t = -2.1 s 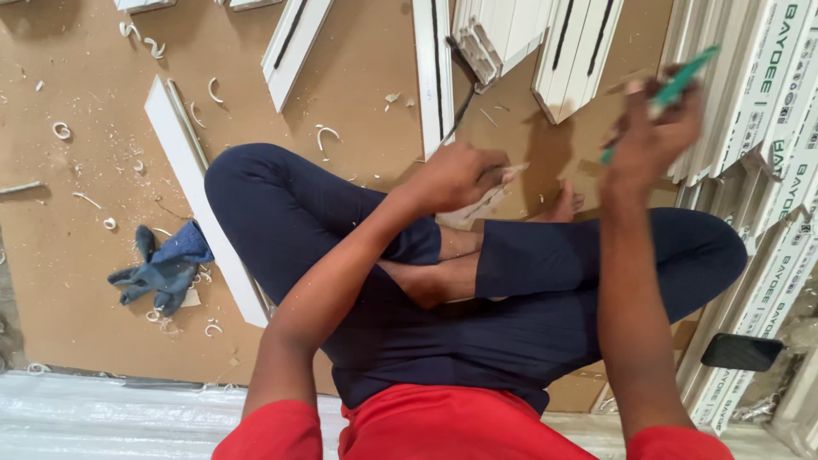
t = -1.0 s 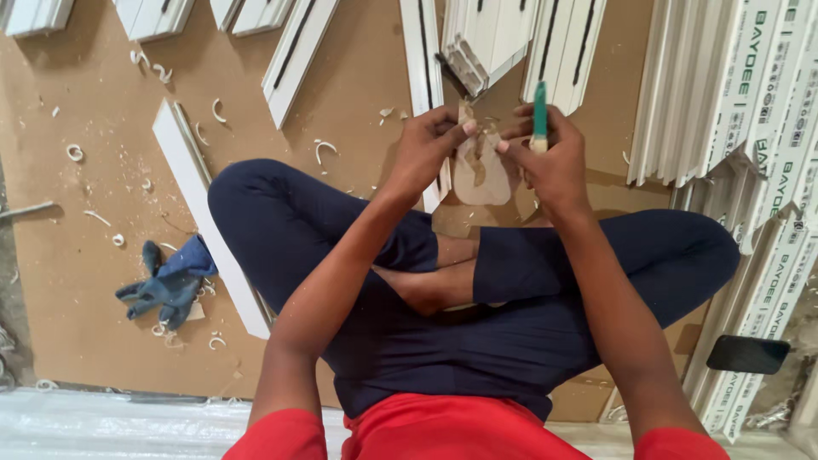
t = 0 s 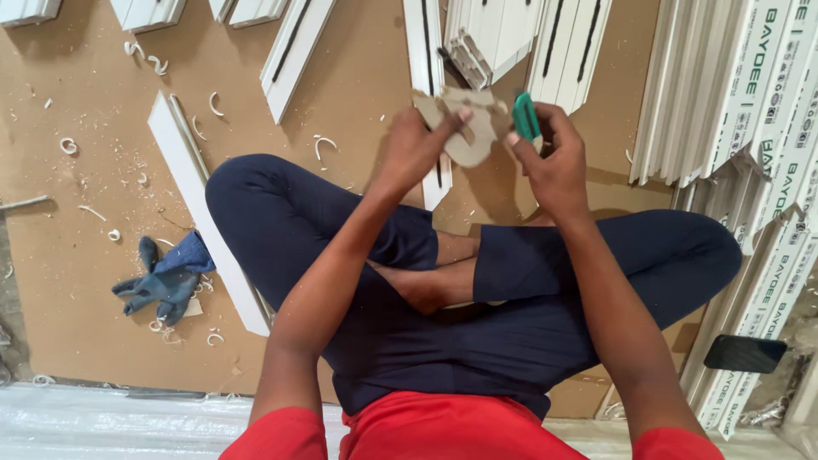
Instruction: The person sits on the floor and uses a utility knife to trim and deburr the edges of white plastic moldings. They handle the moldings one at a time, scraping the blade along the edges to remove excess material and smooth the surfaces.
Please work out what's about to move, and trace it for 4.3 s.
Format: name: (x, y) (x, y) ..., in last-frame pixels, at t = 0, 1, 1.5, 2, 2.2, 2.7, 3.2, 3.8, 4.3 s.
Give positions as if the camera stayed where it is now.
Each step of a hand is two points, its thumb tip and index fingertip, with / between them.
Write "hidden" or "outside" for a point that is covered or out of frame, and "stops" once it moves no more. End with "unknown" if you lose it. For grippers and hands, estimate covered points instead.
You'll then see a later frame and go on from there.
green utility knife: (527, 123) (479, 148) (473, 156) (455, 141) (490, 155) (531, 154) (538, 146) (536, 148) (553, 141)
torn brown cardboard piece: (465, 125) (468, 111) (467, 121) (443, 99) (19, 129) (469, 98) (481, 118) (493, 115) (512, 100)
narrow cardboard strip: hidden hidden hidden hidden hidden hidden (421, 104) (369, 119) (369, 119)
left hand: (466, 117)/(454, 136) (470, 123)/(464, 117) (463, 133)/(462, 120) (428, 113)/(434, 104) (400, 100)/(398, 104) (454, 87)/(445, 118) (462, 101)/(457, 126) (470, 128)/(472, 117) (405, 87)/(386, 53)
right hand: (507, 136)/(520, 109) (478, 156)/(481, 131) (469, 164)/(474, 140) (464, 162)/(469, 134) (493, 157)/(493, 128) (516, 145)/(511, 133) (509, 141)/(522, 120) (515, 140)/(523, 119) (522, 136)/(537, 119)

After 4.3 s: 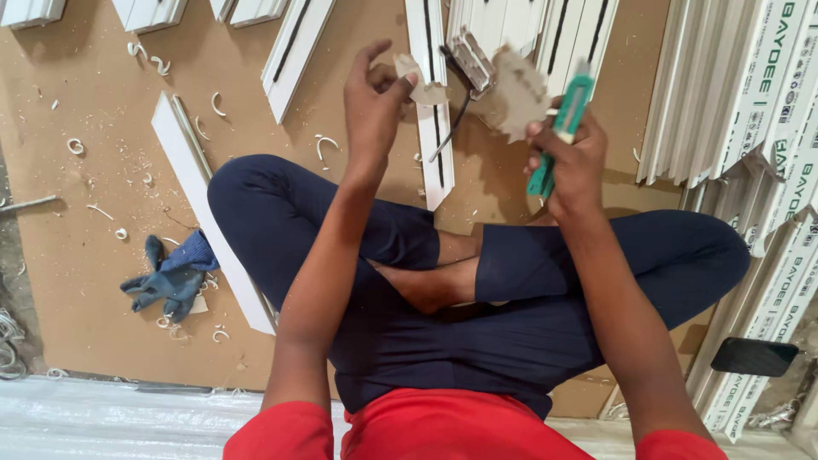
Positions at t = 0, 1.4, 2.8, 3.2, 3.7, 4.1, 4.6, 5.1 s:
green utility knife: (561, 133) (501, 138) (494, 152) (504, 157) (504, 159) (506, 156) (498, 157) (491, 155)
torn brown cardboard piece: (519, 92) (495, 101) (430, 72) (469, 96) (476, 98) (478, 104) (467, 113) (467, 111)
left hand: (410, 80)/(392, 46) (467, 129)/(472, 122) (421, 65)/(422, 66) (459, 92)/(458, 86) (462, 94)/(455, 94) (476, 114)/(461, 102) (467, 107)/(468, 107) (464, 103)/(468, 104)
right hand: (529, 128)/(545, 110) (491, 144)/(501, 122) (472, 164)/(481, 138) (503, 137)/(485, 134) (500, 134)/(483, 136) (500, 132)/(484, 141) (490, 135)/(478, 145) (482, 140)/(478, 155)

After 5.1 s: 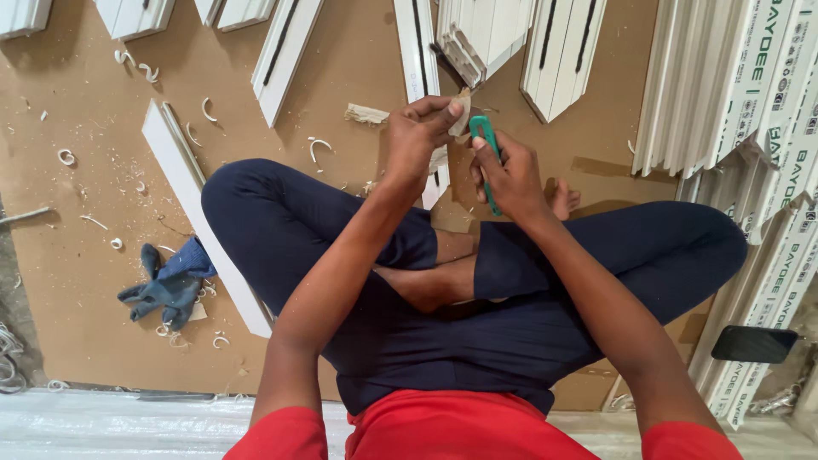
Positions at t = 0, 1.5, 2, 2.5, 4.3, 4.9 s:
green utility knife: (486, 156) (468, 155) (504, 139) (486, 136) (488, 109) (501, 108)
torn brown cardboard piece: (460, 112) (448, 127) (489, 99) (464, 126) (450, 88) (467, 98)
left hand: (458, 104)/(462, 105) (459, 99)/(463, 115) (495, 92)/(490, 102) (470, 104)/(469, 120) (450, 106)/(450, 86) (460, 103)/(465, 102)
right hand: (476, 141)/(473, 156) (460, 147)/(463, 165) (514, 125)/(491, 138) (481, 151)/(494, 130) (480, 130)/(495, 119) (502, 124)/(512, 93)

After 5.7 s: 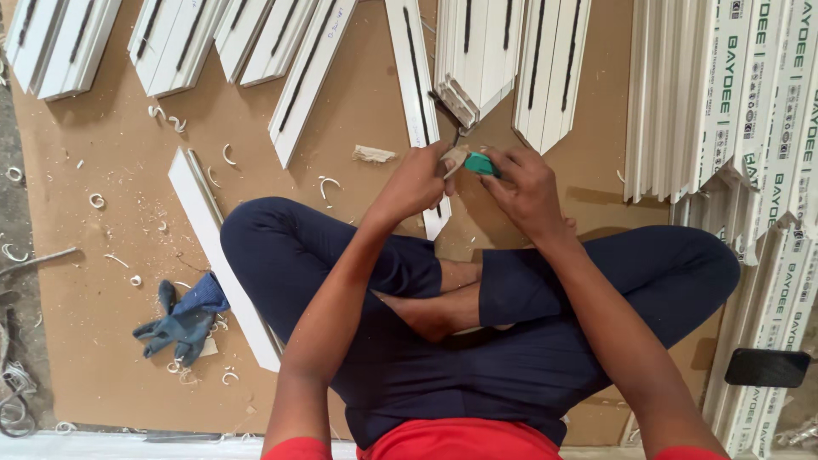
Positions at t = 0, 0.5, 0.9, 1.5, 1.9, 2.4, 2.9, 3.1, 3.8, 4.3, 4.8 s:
green utility knife: (482, 165) (480, 168) (470, 165) (486, 161) (510, 157) (502, 167) (513, 160) (514, 164) (516, 165) (514, 164) (509, 162)
torn brown cardboard piece: (454, 160) (452, 166) (443, 163) (447, 152) (465, 146) (469, 162) (474, 157) (473, 159) (480, 151) (484, 147) (480, 154)
left hand: (447, 166)/(451, 167) (442, 183)/(443, 173) (430, 176)/(441, 165) (459, 154)/(459, 155) (461, 153)/(458, 140) (479, 168)/(466, 121) (484, 165)/(464, 131) (486, 164)/(467, 141) (487, 161)/(468, 140) (489, 157)/(485, 148) (478, 169)/(469, 158)
right hand: (483, 179)/(485, 150) (480, 181)/(481, 155) (473, 177)/(474, 153) (479, 168)/(480, 145) (484, 160)/(493, 131) (477, 166)/(482, 154) (488, 159)/(493, 157) (490, 157)/(500, 157) (500, 163)/(502, 152) (501, 166)/(504, 154) (488, 159)/(488, 164)

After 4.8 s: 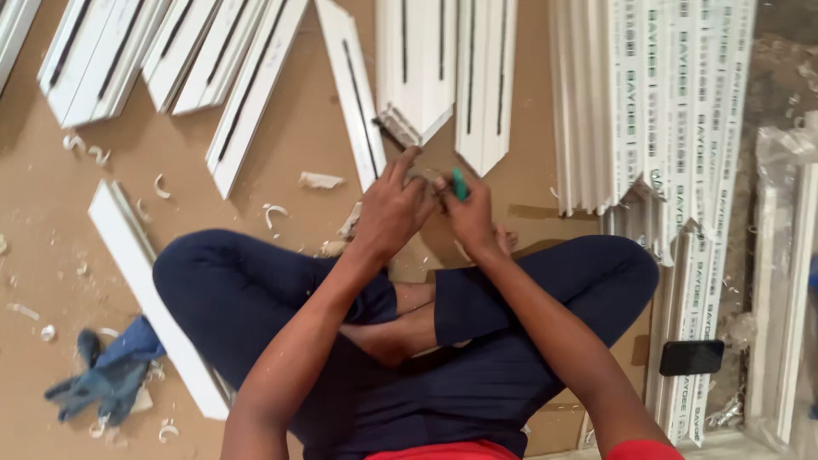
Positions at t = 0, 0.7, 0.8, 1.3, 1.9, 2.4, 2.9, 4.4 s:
green utility knife: (459, 185) (461, 200) (463, 201) (467, 196) (459, 197) (461, 197) (458, 198) (488, 184)
torn brown cardboard piece: (432, 180) (430, 184) (434, 187) (431, 173) (430, 184) (432, 181) (429, 189) (454, 169)
left hand: (432, 196)/(422, 186) (424, 190)/(426, 182) (421, 188)/(426, 181) (432, 191)/(417, 179) (433, 199)/(416, 193) (429, 200)/(420, 193) (429, 206)/(413, 200) (375, 152)/(388, 165)
right hand: (438, 183)/(439, 188) (447, 186)/(442, 192) (448, 186)/(443, 195) (451, 172)/(447, 185) (438, 181)/(438, 193) (444, 182)/(443, 190) (440, 187)/(442, 194) (470, 165)/(470, 174)

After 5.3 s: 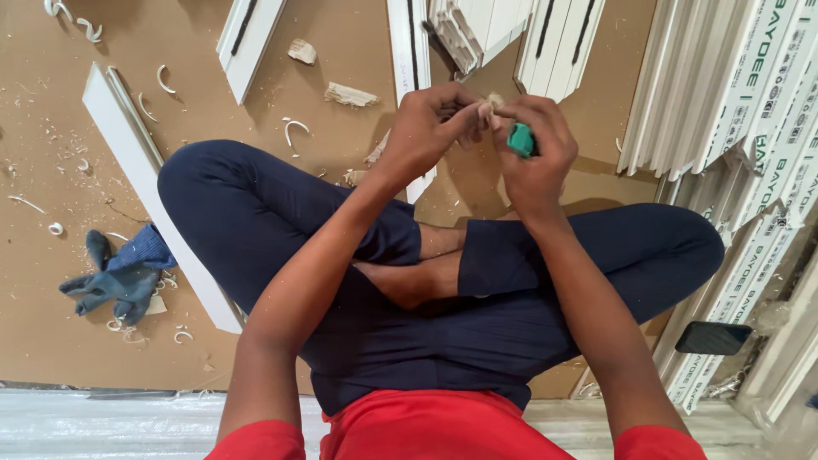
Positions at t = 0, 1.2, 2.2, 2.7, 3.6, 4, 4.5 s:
green utility knife: (520, 139) (521, 133) (510, 143) (498, 146) (511, 151) (500, 165) (528, 146)
torn brown cardboard piece: (492, 106) (487, 116) (479, 121) (478, 123) (485, 121) (486, 117) (490, 109)
left hand: (482, 107)/(483, 113) (482, 122)/(475, 116) (475, 124)/(471, 121) (476, 126)/(471, 124) (477, 124)/(478, 124) (476, 122)/(478, 126) (482, 142)/(482, 127)
right hand: (496, 119)/(507, 109) (493, 119)/(499, 114) (485, 125)/(490, 115) (481, 125)/(493, 121) (487, 126)/(496, 120) (487, 130)/(492, 123) (497, 122)/(500, 114)

